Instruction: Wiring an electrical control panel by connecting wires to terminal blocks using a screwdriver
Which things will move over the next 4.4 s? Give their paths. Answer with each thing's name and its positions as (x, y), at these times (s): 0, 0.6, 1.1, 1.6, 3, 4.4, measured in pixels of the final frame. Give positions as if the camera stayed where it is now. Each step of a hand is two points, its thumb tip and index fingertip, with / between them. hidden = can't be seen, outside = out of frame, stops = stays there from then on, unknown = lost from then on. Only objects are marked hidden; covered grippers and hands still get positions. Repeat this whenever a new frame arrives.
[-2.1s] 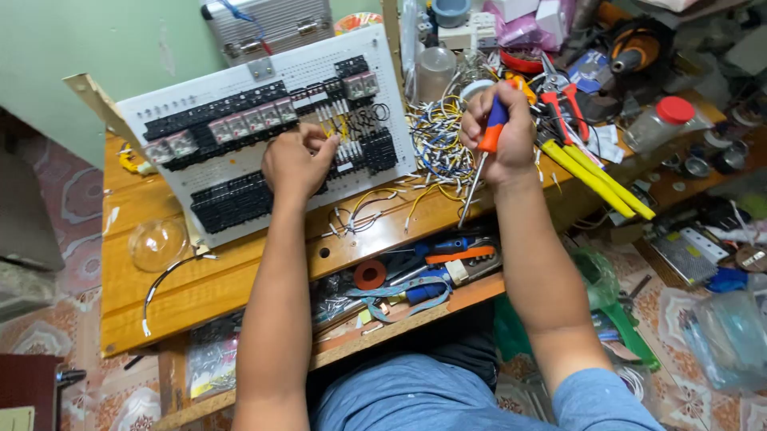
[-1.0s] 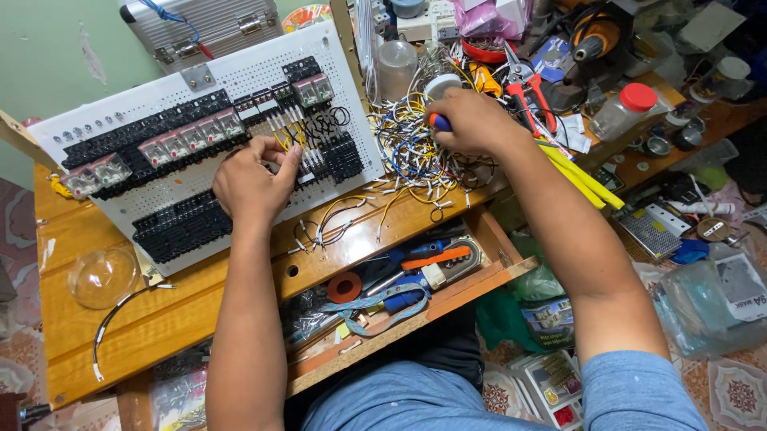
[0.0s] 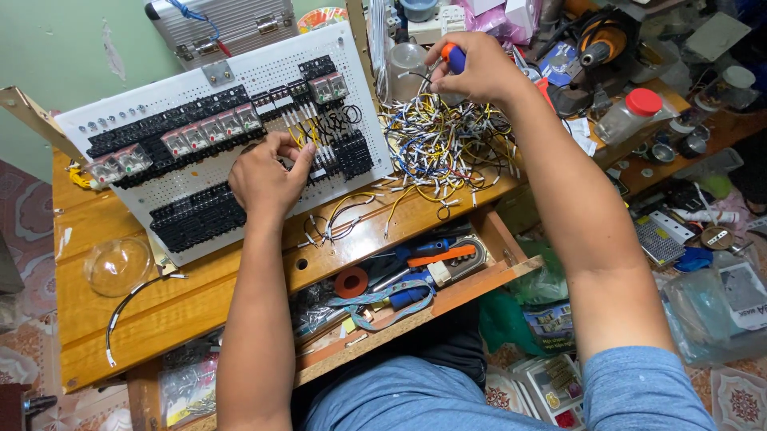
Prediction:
blue and orange screwdriver: (455, 57) (417, 123) (426, 103) (453, 77) (352, 184) (359, 186)
short blue wire: hidden hidden hidden (388, 80) (316, 201) (320, 205)
left hand: (311, 144)/(296, 143) (308, 147)/(295, 147) (311, 145)/(296, 145) (300, 140)/(291, 143) (316, 211)/(319, 199) (315, 202)/(326, 206)
right hand: (433, 90)/(430, 67) (419, 142)/(411, 126) (426, 121)/(407, 102) (420, 94)/(422, 92) (320, 193)/(316, 186) (326, 195)/(321, 196)

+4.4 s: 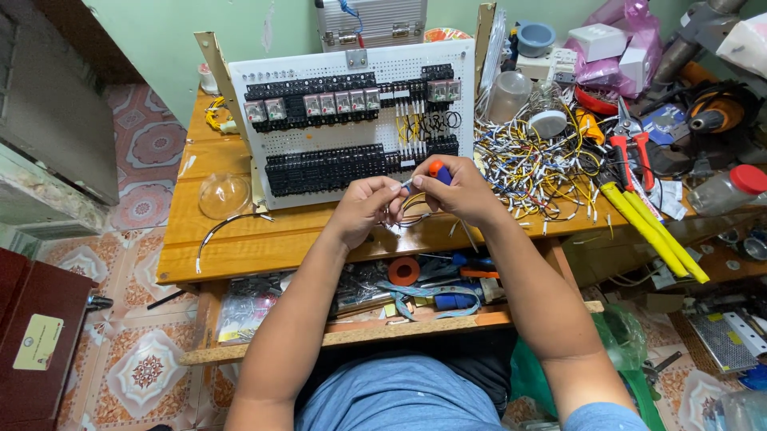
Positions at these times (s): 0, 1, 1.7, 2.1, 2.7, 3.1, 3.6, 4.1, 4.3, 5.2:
short blue wire: (404, 189) (400, 192) (408, 197) (407, 203) (403, 202) (411, 206) (409, 207) (404, 202) (406, 203) (401, 185)
left hand: (399, 186)/(406, 193) (396, 182)/(400, 181) (400, 187)/(405, 186) (402, 188)/(407, 192) (404, 192)/(408, 191) (406, 193)/(412, 195) (406, 193)/(412, 193) (403, 185)/(408, 184) (405, 187)/(410, 188) (399, 185)/(397, 178)

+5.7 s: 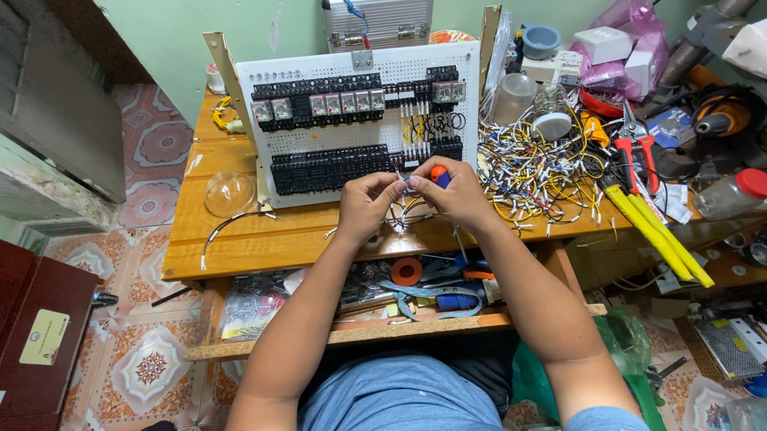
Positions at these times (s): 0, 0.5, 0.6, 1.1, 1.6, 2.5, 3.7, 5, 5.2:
blue and orange screwdriver: (443, 183) (457, 175) (459, 173) (455, 174) (453, 176) (470, 150) (428, 123) (400, 108) (400, 108)
short blue wire: (405, 188) (404, 168) (397, 135) (393, 122) (394, 124) (397, 127) (400, 128) hidden hidden
left hand: (406, 182)/(405, 183) (389, 158)/(389, 158) (383, 140)/(383, 141) (383, 127)/(379, 129) (392, 129)/(387, 127) (393, 125)/(391, 125) (395, 127)/(391, 129) (392, 117)/(391, 122) (392, 118)/(391, 121)
right hand: (408, 179)/(411, 179) (425, 162)/(424, 157) (426, 160)/(425, 156) (424, 164)/(425, 159) (421, 167)/(422, 162) (472, 121)/(474, 114) (412, 114)/(412, 122) (396, 102)/(411, 100) (398, 102)/(411, 100)

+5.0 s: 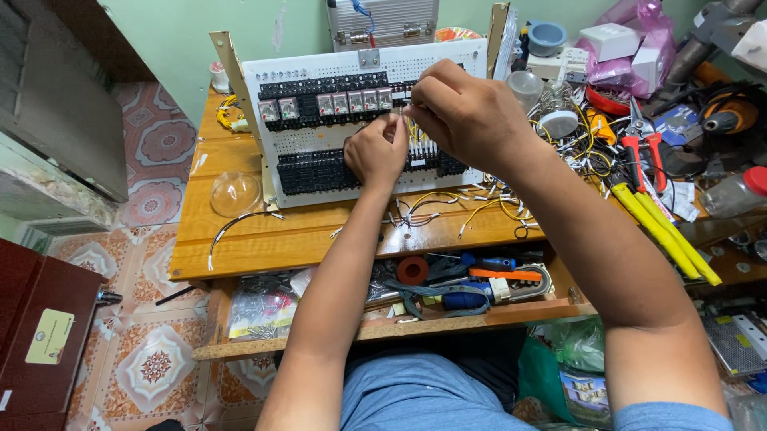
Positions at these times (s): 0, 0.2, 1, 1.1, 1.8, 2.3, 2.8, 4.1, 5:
blue and orange screwdriver: (413, 108) (414, 108) (423, 108) (422, 105) (424, 105) (418, 112) (442, 145) (427, 179) (431, 183)
left hand: (401, 116)/(399, 122) (401, 117)/(400, 120) (402, 113)/(400, 118) (405, 113)/(401, 117) (402, 113)/(398, 116) (402, 114)/(398, 116) (398, 137)/(400, 126) (401, 150)/(403, 131) (401, 148)/(403, 130)
right hand: (409, 103)/(425, 100) (411, 102)/(425, 101) (416, 108)/(421, 98) (428, 112)/(423, 95) (429, 107)/(427, 80) (418, 108)/(422, 98) (440, 144)/(450, 136) (431, 187)/(434, 186) (429, 195)/(437, 190)

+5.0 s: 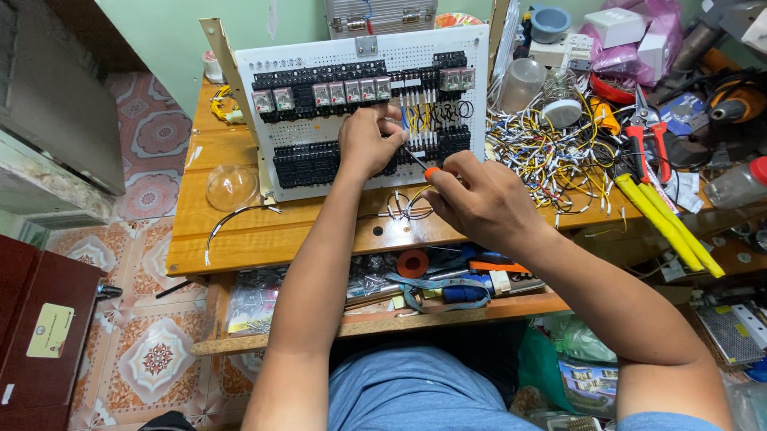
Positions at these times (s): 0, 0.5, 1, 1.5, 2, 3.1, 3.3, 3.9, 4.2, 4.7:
right hand: (429, 187)/(437, 182) (435, 186)/(442, 183) (435, 188)/(442, 183) (437, 184)/(439, 181) (430, 181)/(423, 181) (431, 184)/(430, 177) (422, 186)/(434, 171) (426, 184)/(433, 163) (422, 183)/(427, 165) (418, 188)/(428, 159)

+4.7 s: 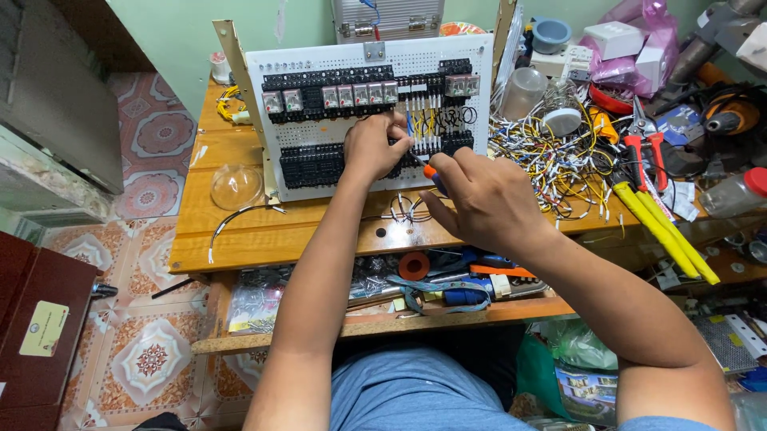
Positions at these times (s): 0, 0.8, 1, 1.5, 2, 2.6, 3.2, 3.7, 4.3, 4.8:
blue and orange screwdriver: (430, 171) (432, 170) (431, 173) (431, 173) (433, 177) (475, 185) (485, 183) stops
right hand: (424, 189)/(435, 161) (430, 183)/(439, 169) (430, 185)/(437, 171) (429, 182)/(436, 173) (428, 181)/(433, 174) (502, 148)/(495, 154) (498, 136)/(486, 155) stops

